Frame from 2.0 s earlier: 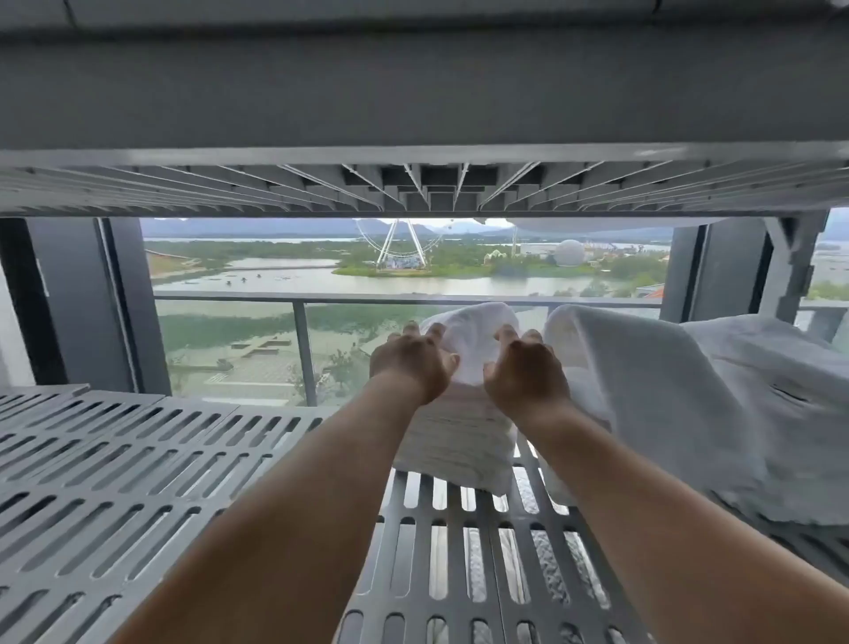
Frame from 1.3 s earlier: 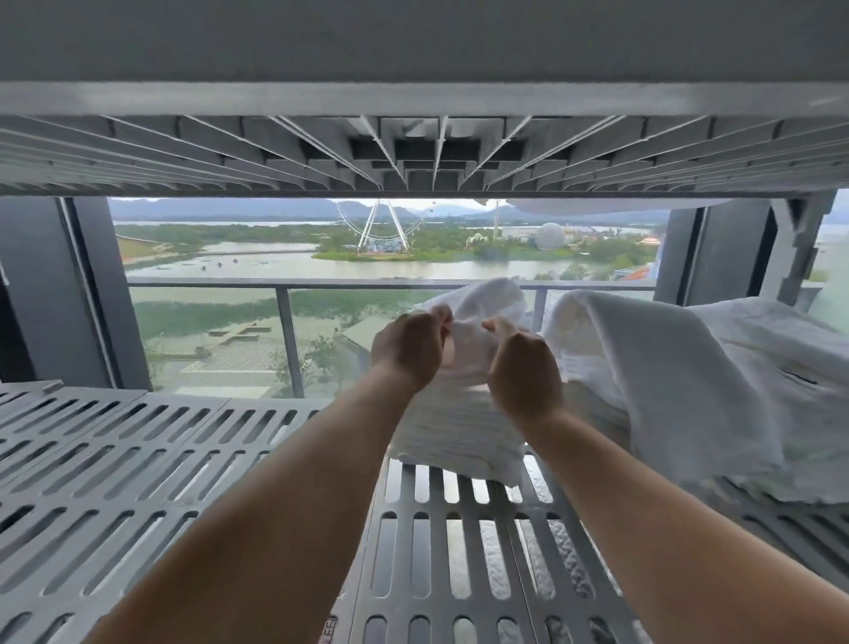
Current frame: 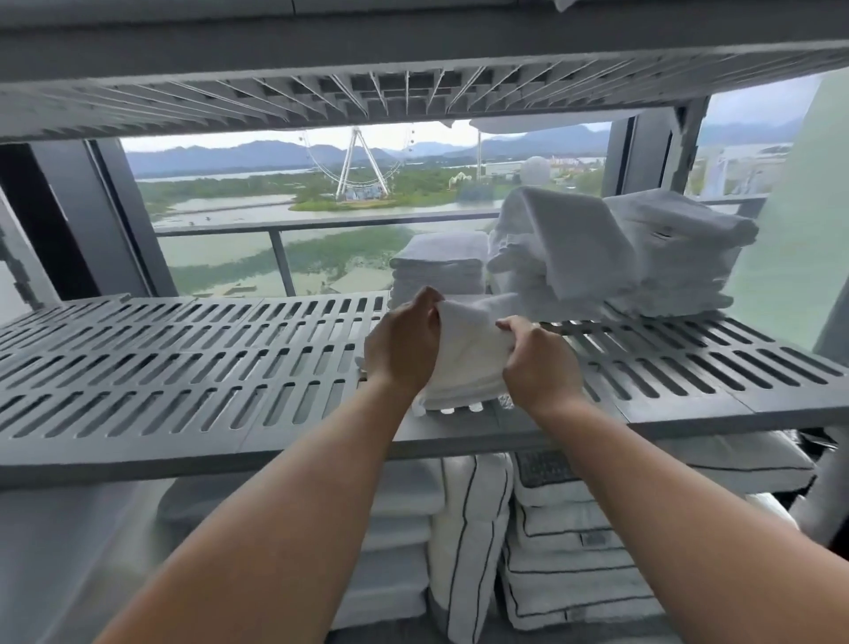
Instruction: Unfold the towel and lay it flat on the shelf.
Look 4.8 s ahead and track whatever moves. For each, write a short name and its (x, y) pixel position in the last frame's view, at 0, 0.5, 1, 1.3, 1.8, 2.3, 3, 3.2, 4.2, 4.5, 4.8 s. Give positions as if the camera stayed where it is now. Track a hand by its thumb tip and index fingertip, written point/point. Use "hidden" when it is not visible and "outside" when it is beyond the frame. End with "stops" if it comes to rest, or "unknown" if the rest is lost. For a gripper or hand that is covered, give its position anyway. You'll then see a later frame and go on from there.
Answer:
white towel: (464, 348) (459, 355) (419, 349) stops
white towel with label: (564, 243) (564, 243) (564, 243) (564, 243) (575, 229) (576, 226) (580, 252) (587, 261) (613, 338) (632, 328) (632, 328)
left hand: (426, 307)/(438, 300) (403, 312)/(414, 307) (471, 251)/(473, 259) (522, 249)/(512, 243) (528, 245)/(506, 240) (528, 243)/(521, 230) (557, 266)/(556, 251) (562, 277)/(561, 263) (574, 303)/(542, 305) (594, 268)/(583, 265) (635, 246)/(617, 249)
right hand: (527, 351)/(506, 318) (528, 378)/(495, 343) (542, 293)/(545, 292) (563, 270)/(574, 259) (557, 263)/(572, 247) (580, 255)/(575, 243) (619, 273)/(619, 259) (628, 273)/(627, 260) (661, 305)/(649, 318) (655, 280)/(657, 308) (697, 258)/(700, 263)

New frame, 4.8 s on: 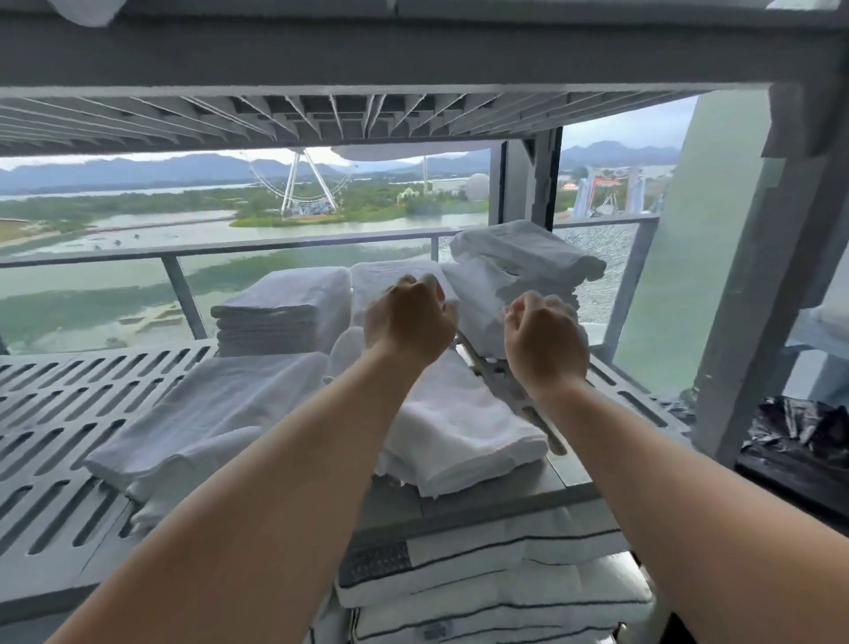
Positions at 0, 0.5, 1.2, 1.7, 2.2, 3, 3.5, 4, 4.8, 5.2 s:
white towel: (212, 425) (212, 425) (212, 425) (212, 425) (212, 425) (212, 425) (212, 425) (242, 429) (138, 430) (39, 442)
white towel: (527, 252) (528, 249) (513, 252) (512, 275) (531, 340) (551, 382) (559, 378) (559, 378) hidden hidden
left hand: (448, 295)/(437, 297) (511, 282)/(493, 269) (498, 263)/(502, 261) (500, 284)/(507, 279) (507, 351)/(527, 342) (470, 406)/(475, 395) (272, 395)/(242, 381) (199, 444)/(196, 430) (32, 420)/(46, 417) outside
right hand: (515, 307)/(523, 310) (549, 277)/(557, 262) (563, 252)/(556, 253) (575, 263)/(570, 258) (623, 328)/(615, 317) (565, 368)/(560, 374) (331, 393)/(335, 371) (287, 412)/(305, 381) (122, 415)/(166, 402) outside/(51, 407)

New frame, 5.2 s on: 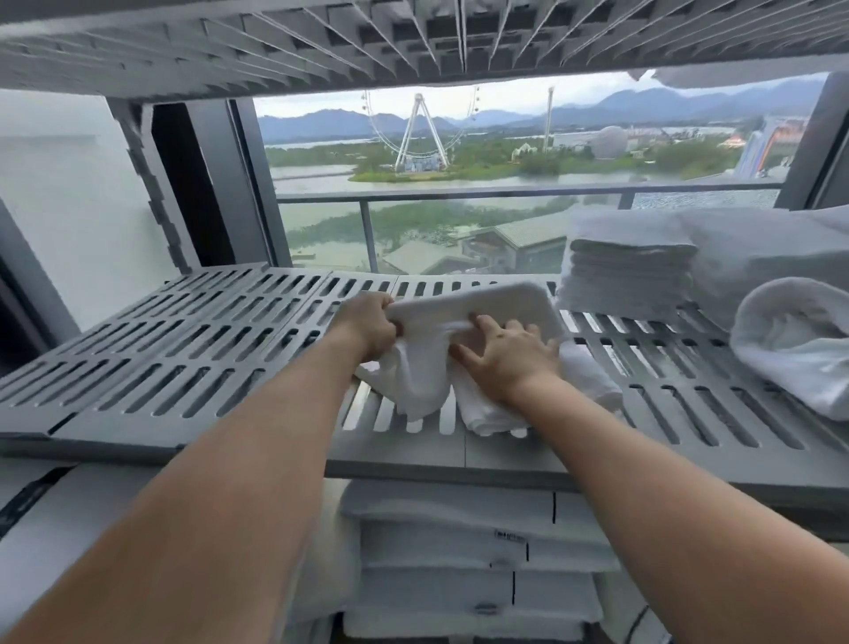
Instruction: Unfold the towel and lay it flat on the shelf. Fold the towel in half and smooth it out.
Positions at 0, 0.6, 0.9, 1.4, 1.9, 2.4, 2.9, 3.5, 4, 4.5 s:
white towel: (458, 345) (445, 337) (464, 339) (445, 338) (443, 334) (447, 319) (453, 336) (442, 335) (433, 329) (425, 319)
left hand: (386, 328)/(393, 332) (439, 351)/(423, 333) (396, 342)/(412, 338) (354, 297)/(357, 274) (399, 309)/(401, 301) (405, 254)/(393, 258) (430, 285)/(429, 273) (421, 310)/(421, 288) (414, 277)/(411, 297) (419, 309)/(411, 293)
right hand: (453, 341)/(477, 317) (446, 359)/(448, 321) (476, 356)/(490, 347) (520, 334)/(516, 337) (505, 306)/(494, 306) (497, 262)/(504, 270) (496, 278)/(489, 277) (466, 285)/(473, 288) (466, 278)/(472, 283) (435, 315)/(452, 326)

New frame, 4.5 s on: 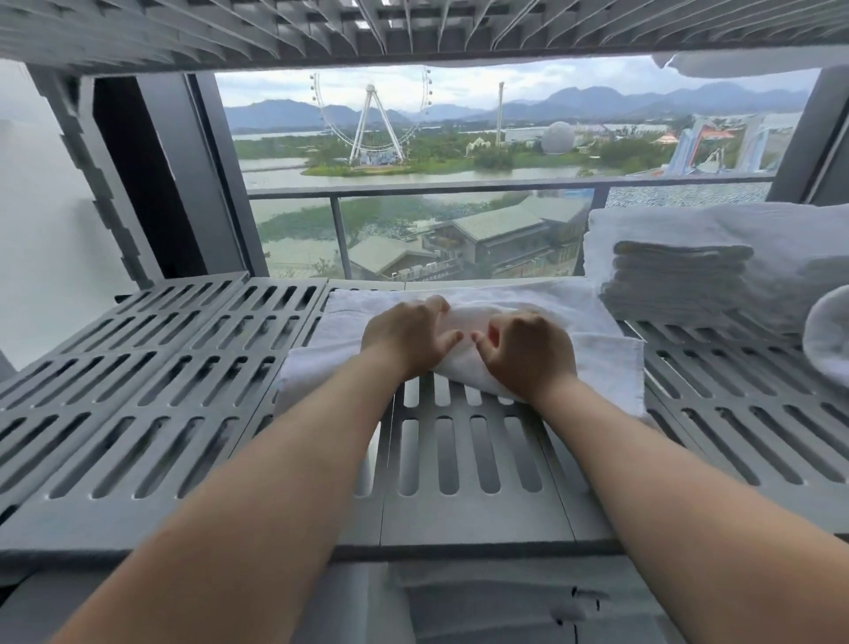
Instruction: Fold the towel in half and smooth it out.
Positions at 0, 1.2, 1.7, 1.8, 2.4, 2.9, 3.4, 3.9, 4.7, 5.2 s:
white towel: (464, 339) (500, 417) (477, 485) (475, 489) (477, 460) (441, 414) (429, 398) (424, 407) (468, 440) (472, 442)
left hand: (457, 327)/(443, 308) (417, 482)/(420, 473) (377, 576)/(390, 542) (397, 589)/(400, 548) (405, 406)/(391, 398) (388, 353)/(372, 344) (372, 337)/(333, 319) (376, 345)/(377, 347) (414, 565)/(393, 496) (345, 527)/(359, 513)
right hand: (478, 334)/(497, 346) (590, 503)/(592, 478) (653, 622)/(632, 593) outside/(636, 612) (560, 457)/(548, 453) (459, 368)/(468, 341) (434, 351)/(448, 321) (447, 369)/(449, 361) (513, 574)/(515, 501) (606, 528)/(577, 508)

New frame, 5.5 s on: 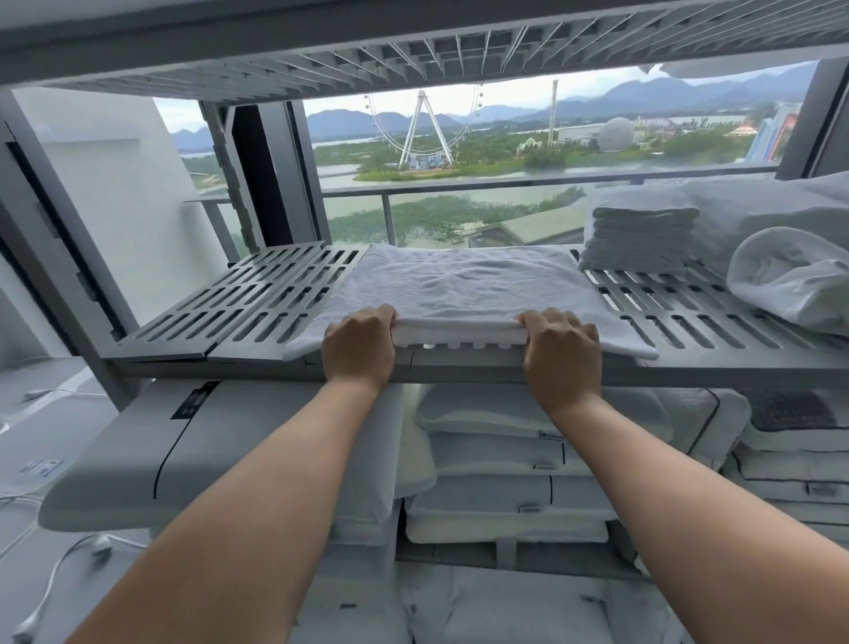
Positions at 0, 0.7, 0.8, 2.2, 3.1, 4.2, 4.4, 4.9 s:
left hand: (378, 322)/(389, 318) (406, 256)/(409, 260) (411, 267)/(415, 272) (446, 276)/(423, 269) (441, 253)/(436, 257) (428, 228)/(423, 229) (422, 235)/(417, 238) (412, 288)/(407, 292)
right hand: (544, 336)/(526, 319) (521, 259)/(509, 255) (519, 266)/(507, 264) (533, 274)/(526, 273) (517, 249)/(506, 245) (524, 233)/(519, 229) (530, 241)/(523, 239) (539, 287)/(532, 282)

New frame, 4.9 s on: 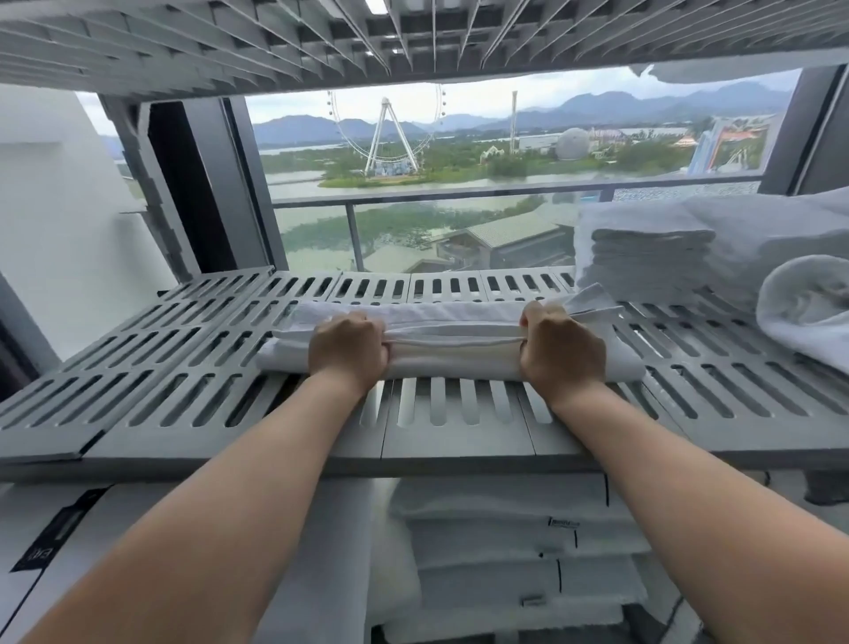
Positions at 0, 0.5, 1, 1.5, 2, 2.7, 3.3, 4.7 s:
white towel: (451, 339) (452, 345) (455, 345) (448, 338) (433, 344) (410, 327) (434, 329) (349, 333)
left hand: (380, 336)/(374, 340) (376, 344)/(375, 348) (400, 325)/(377, 356) (509, 380)/(506, 341) (509, 351)/(495, 326) (476, 319)/(468, 305) (433, 340)/(405, 316) (282, 318)/(284, 290)
right hand: (540, 334)/(531, 327) (560, 359)/(556, 355) (534, 350)/(543, 360) (540, 356)/(538, 355) (574, 347)/(582, 377) (525, 284)/(541, 314) (526, 290)/(551, 278) (343, 341)/(321, 321)

